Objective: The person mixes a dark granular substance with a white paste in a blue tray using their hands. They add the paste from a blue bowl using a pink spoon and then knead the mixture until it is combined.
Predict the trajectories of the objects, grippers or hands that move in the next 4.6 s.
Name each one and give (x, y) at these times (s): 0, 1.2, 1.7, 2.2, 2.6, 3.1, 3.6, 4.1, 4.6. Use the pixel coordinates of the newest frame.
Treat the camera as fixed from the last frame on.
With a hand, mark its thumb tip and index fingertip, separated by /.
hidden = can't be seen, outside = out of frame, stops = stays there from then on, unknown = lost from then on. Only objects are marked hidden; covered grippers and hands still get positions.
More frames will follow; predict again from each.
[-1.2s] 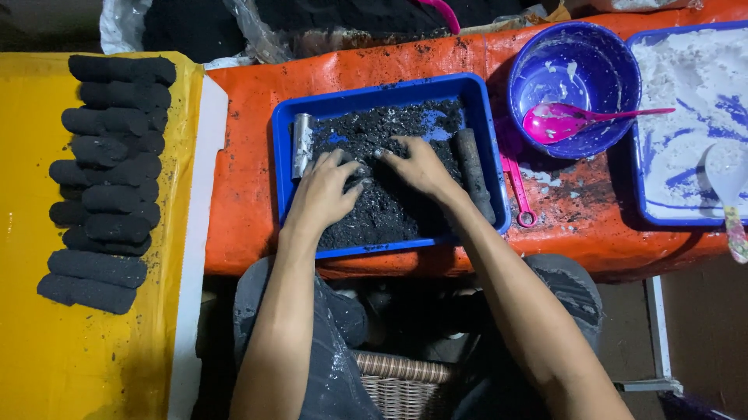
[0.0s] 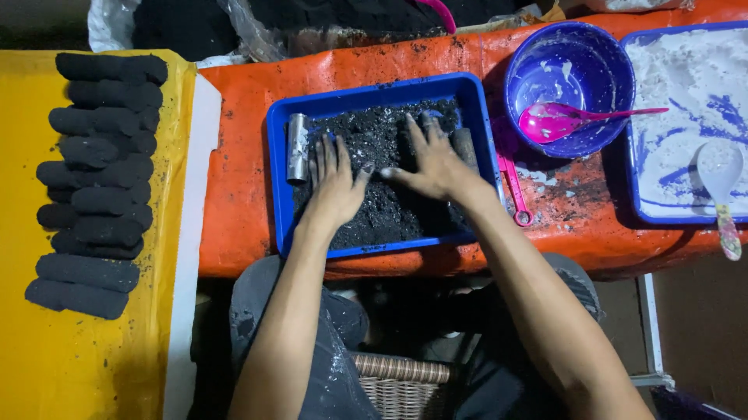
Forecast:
left hand: (370, 166)/(342, 139) (384, 180)/(380, 167) (382, 164)/(372, 145) (377, 161)/(379, 157) (375, 160)/(376, 139) (383, 152)/(376, 166) (377, 156)/(380, 149) (373, 161)/(376, 154) (354, 160)/(350, 144)
right hand: (383, 176)/(406, 121) (421, 171)/(418, 139) (415, 169)/(417, 138) (418, 168)/(418, 141) (414, 168)/(416, 141) (412, 167)/(415, 141) (414, 167)/(416, 139) (411, 172)/(413, 141) (391, 184)/(378, 165)

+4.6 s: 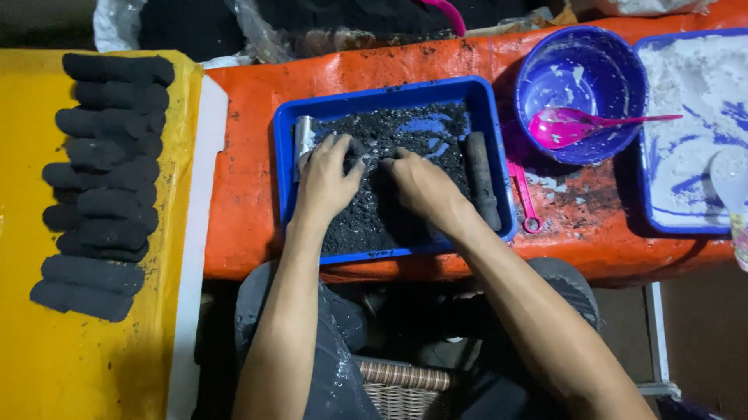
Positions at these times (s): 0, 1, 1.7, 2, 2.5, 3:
dark granular mixture: (381, 183) (388, 181) (385, 184) (387, 195) (382, 201) (384, 191)
left hand: (362, 165)/(358, 148) (380, 148)/(359, 114) (377, 137)/(376, 122) (379, 182)/(380, 168) (379, 195)/(361, 162) (363, 181)/(347, 159)
right hand: (399, 189)/(385, 169) (408, 152)/(417, 122) (380, 141)/(379, 115) (388, 201)/(384, 150) (386, 239)/(375, 159) (382, 180)/(380, 172)

